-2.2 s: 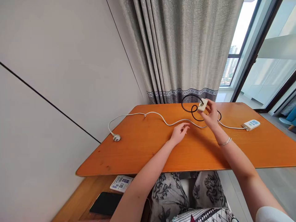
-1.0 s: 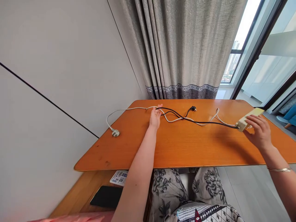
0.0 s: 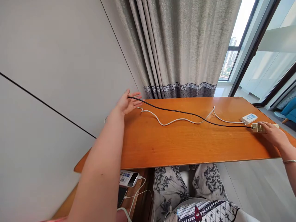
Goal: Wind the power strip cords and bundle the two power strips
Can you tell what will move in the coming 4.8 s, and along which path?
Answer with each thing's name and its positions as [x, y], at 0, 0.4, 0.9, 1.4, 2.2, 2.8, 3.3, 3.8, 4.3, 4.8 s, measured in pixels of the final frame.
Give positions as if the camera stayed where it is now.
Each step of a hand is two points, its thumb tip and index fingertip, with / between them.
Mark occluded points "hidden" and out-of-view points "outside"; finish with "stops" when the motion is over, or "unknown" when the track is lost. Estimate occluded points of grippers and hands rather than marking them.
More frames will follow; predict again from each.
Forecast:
cream power strip with black cord: [262, 128] [255, 125] [254, 126] [258, 125] [259, 125] [224, 130] [214, 131] [208, 134] [205, 136] [203, 136]
white and blue power strip with white cord: [249, 118] [249, 118] [249, 118] [249, 118] [250, 116] [238, 120] [228, 124] [224, 124] [219, 125] [220, 125]
left hand: [126, 89]/[140, 94] [135, 105]/[145, 114] [155, 114]/[153, 121] [182, 125]/[181, 119] [180, 105]/[180, 101] [178, 106]/[176, 105] [188, 118]/[190, 108] [202, 116]/[205, 112] [185, 107]/[185, 108] [172, 96]/[164, 85]
right hand: [260, 129]/[257, 123] [258, 126]/[250, 122] [257, 128]/[246, 122] [197, 124]/[194, 117] [190, 93]/[195, 99] [198, 22]/[199, 49] [168, 4]/[181, 18] [146, 15]/[153, 5] [183, 22]/[192, 20] [178, 47]/[188, 46]

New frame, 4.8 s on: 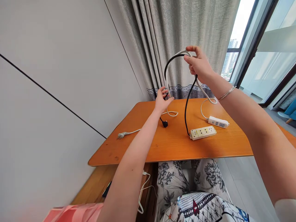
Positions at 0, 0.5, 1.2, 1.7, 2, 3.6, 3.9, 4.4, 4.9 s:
cream power strip with black cord: [203, 133] [202, 133] [212, 126] [222, 125] [225, 124] hidden [224, 124] [200, 126] [201, 127]
white and blue power strip with white cord: [218, 122] [218, 122] [220, 120] [217, 117] [219, 116] [239, 115] [221, 118] [198, 118] [198, 118]
left hand: [173, 96]/[166, 87] [174, 75]/[175, 72] [147, 77]/[149, 74] [145, 83]/[147, 84] [140, 89]/[143, 89] [156, 72]/[151, 75] [161, 72]/[154, 76] [182, 104]/[177, 94] [192, 122]/[191, 116]
right hand: [178, 54]/[187, 53] [177, 79]/[179, 71] [206, 131]/[207, 123] [217, 128]/[216, 121] [222, 127]/[219, 120] [185, 99]/[185, 99] [188, 65]/[190, 75] [199, 23]/[193, 45] [206, 19]/[199, 43]

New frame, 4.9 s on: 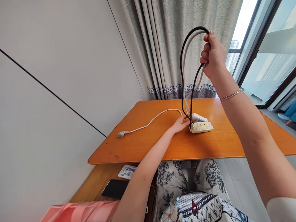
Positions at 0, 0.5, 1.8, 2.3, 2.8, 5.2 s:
cream power strip with black cord: [202, 127] [202, 127] [193, 129] [192, 131] [192, 133] [184, 117]
white and blue power strip with white cord: [199, 118] [199, 118] [192, 120] [190, 120] [189, 122] hidden
left hand: [192, 122]/[191, 116] [179, 110]/[180, 113] [182, 112]/[178, 123] [187, 118]/[181, 122] [182, 118]/[178, 125] [189, 106]/[188, 106]
right hand: [210, 18]/[202, 43] [206, 23]/[203, 44] unknown

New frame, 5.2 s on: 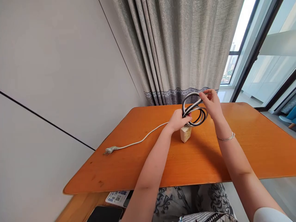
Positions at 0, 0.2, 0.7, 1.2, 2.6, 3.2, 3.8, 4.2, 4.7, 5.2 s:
cream power strip with black cord: [186, 133] [186, 133] [184, 133] [185, 133] [185, 134] [188, 134] [189, 136] [189, 136] [193, 141] [197, 135]
left hand: [192, 119]/[190, 119] [190, 119]/[189, 119] [188, 120]/[186, 119] [186, 118]/[187, 117] [194, 116]/[193, 119] [194, 117]/[193, 116] [200, 129]/[194, 102] [200, 130]/[196, 105] [197, 122]/[195, 110] [196, 121]/[193, 101]
right hand: [199, 91]/[201, 96] [204, 97]/[198, 96] [194, 111]/[190, 106] [194, 111]/[194, 113] [195, 110]/[194, 104] [197, 106]/[193, 99] [196, 108]/[194, 107] [195, 109]/[198, 110] [195, 109]/[199, 109] [199, 107]/[197, 103]

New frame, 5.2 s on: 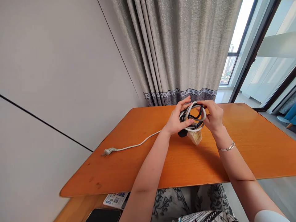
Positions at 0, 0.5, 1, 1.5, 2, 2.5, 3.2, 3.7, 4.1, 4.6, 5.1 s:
cream power strip with black cord: [195, 136] [193, 141] [191, 146] [205, 150] [210, 131] [223, 128] [204, 142] [199, 156] [200, 154] [203, 137] [203, 141]
white and blue power strip with white cord: hidden hidden hidden hidden [201, 126] [212, 124] [195, 130] [197, 142] [207, 142] [210, 131] hidden
left hand: [195, 122]/[192, 102] [193, 122]/[193, 107] [187, 115]/[190, 110] [181, 104]/[185, 107] [182, 142]/[184, 134] [175, 141]/[175, 138] [168, 107]/[165, 105] [188, 111]/[184, 108] [193, 114]/[189, 108] [192, 116]/[191, 120] [208, 127]/[201, 131]
right hand: [197, 107]/[195, 104] [197, 108]/[193, 104] [198, 111]/[196, 107] [221, 102]/[218, 96] [246, 91]/[243, 90] [259, 91]/[256, 91] [221, 101]/[220, 97] [196, 114]/[188, 106] [199, 105]/[196, 98] [226, 93]/[226, 89] [225, 93]/[226, 88]

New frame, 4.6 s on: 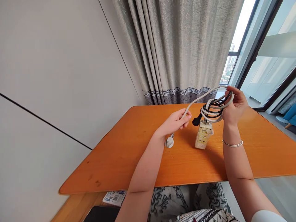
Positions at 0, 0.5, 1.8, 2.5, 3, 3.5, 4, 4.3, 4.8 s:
cream power strip with black cord: [203, 136] [203, 140] [189, 134] [191, 142] [192, 132] [187, 126] [189, 121] [191, 120] [179, 129]
white and blue power strip with white cord: [210, 130] hidden [195, 123] [201, 131] [199, 124] [189, 121] [180, 118] [184, 113] [176, 120]
left hand: [192, 115]/[191, 119] [208, 126]/[201, 130] [191, 114]/[180, 100] [197, 117]/[186, 102] [189, 109]/[176, 98] [185, 107]/[169, 95] [182, 108]/[175, 98] [192, 123]/[181, 102] [182, 127]/[176, 116]
right hand: [227, 92]/[227, 87] [226, 92]/[227, 87] [213, 97]/[207, 89] [206, 98]/[205, 88] [190, 111]/[191, 98] [178, 128]/[185, 101] [182, 114]/[189, 99] [189, 109]/[195, 104] [180, 118]/[180, 117]

